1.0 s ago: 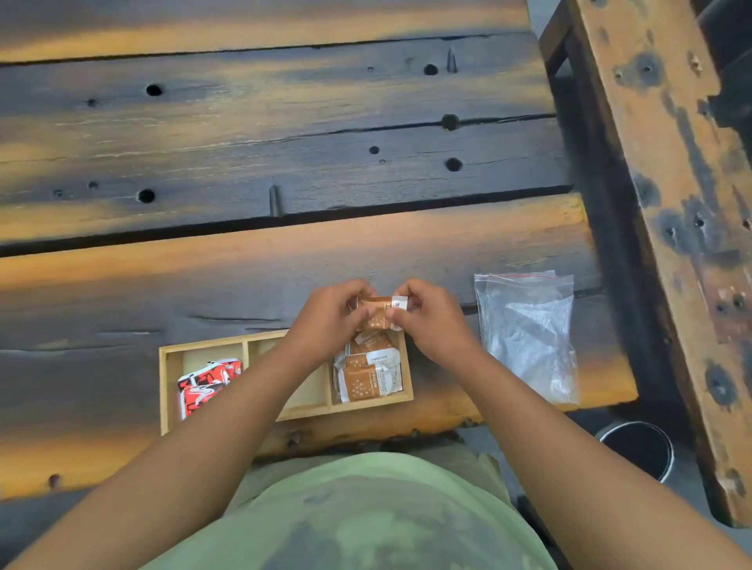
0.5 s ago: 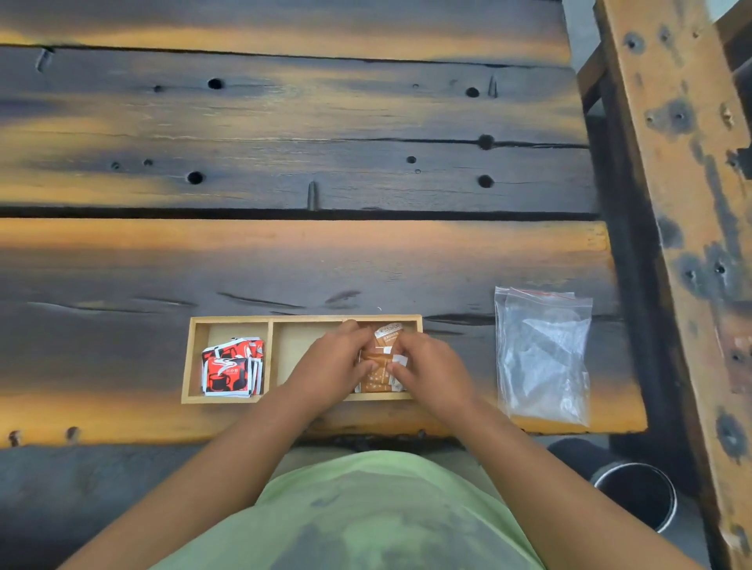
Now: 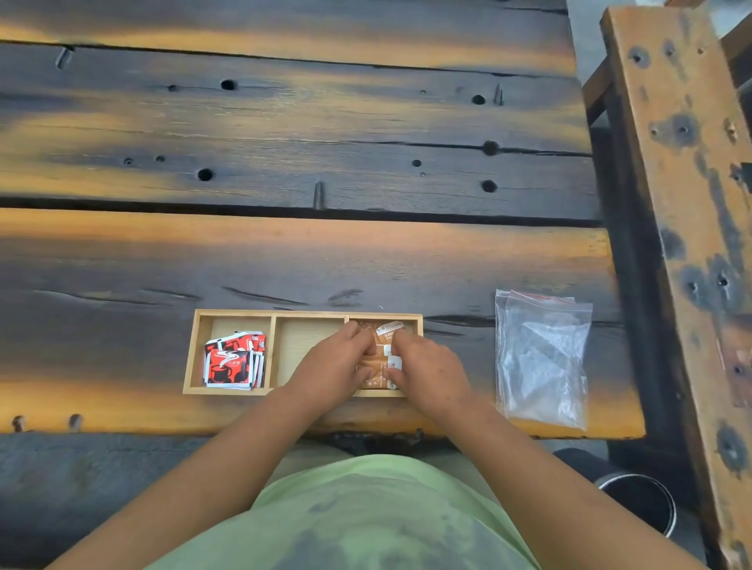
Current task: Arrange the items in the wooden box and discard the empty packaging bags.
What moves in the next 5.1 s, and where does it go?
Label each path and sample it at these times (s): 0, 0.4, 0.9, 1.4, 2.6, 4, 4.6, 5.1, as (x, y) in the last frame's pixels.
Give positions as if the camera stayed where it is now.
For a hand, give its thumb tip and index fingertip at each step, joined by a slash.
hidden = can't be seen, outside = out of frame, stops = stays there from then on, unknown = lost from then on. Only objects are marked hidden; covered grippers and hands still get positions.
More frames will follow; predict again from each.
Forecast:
clear plastic zip bags: (542, 358) (542, 358) (542, 358) (542, 358) (550, 359) (584, 358) (558, 424) (607, 393)
left hand: (376, 367)/(372, 352) (378, 367)/(376, 351) (342, 372)/(344, 355) (354, 404)/(356, 383) (530, 355)/(503, 352) (493, 367)/(532, 332) (522, 362)/(535, 378) (531, 371)/(537, 275)
right hand: (384, 362)/(394, 346) (386, 362)/(395, 344) (388, 365)/(396, 350) (402, 423)/(416, 404) (577, 357)/(597, 366) (656, 401)/(637, 355) (684, 414)/(626, 416) (657, 424)/outside

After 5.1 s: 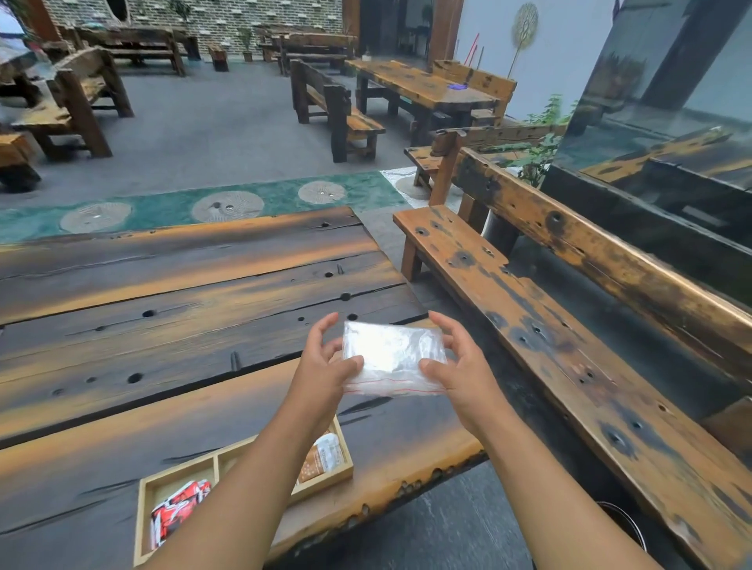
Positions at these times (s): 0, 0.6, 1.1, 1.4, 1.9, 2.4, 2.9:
clear plastic zip bags: (394, 358) (454, 382) (663, 426) outside outside (686, 519) (635, 534)
left hand: (362, 365)/(346, 323) (428, 372)/(433, 368) (622, 406)/(630, 408) (746, 465)/outside (732, 458)/(738, 457) (630, 498)/(642, 501) (593, 513)/(600, 513)
right hand: (419, 363)/(427, 314) (484, 396)/(481, 389) (682, 452)/(682, 444) outside outside (694, 557)/(704, 558) outside/(651, 566)

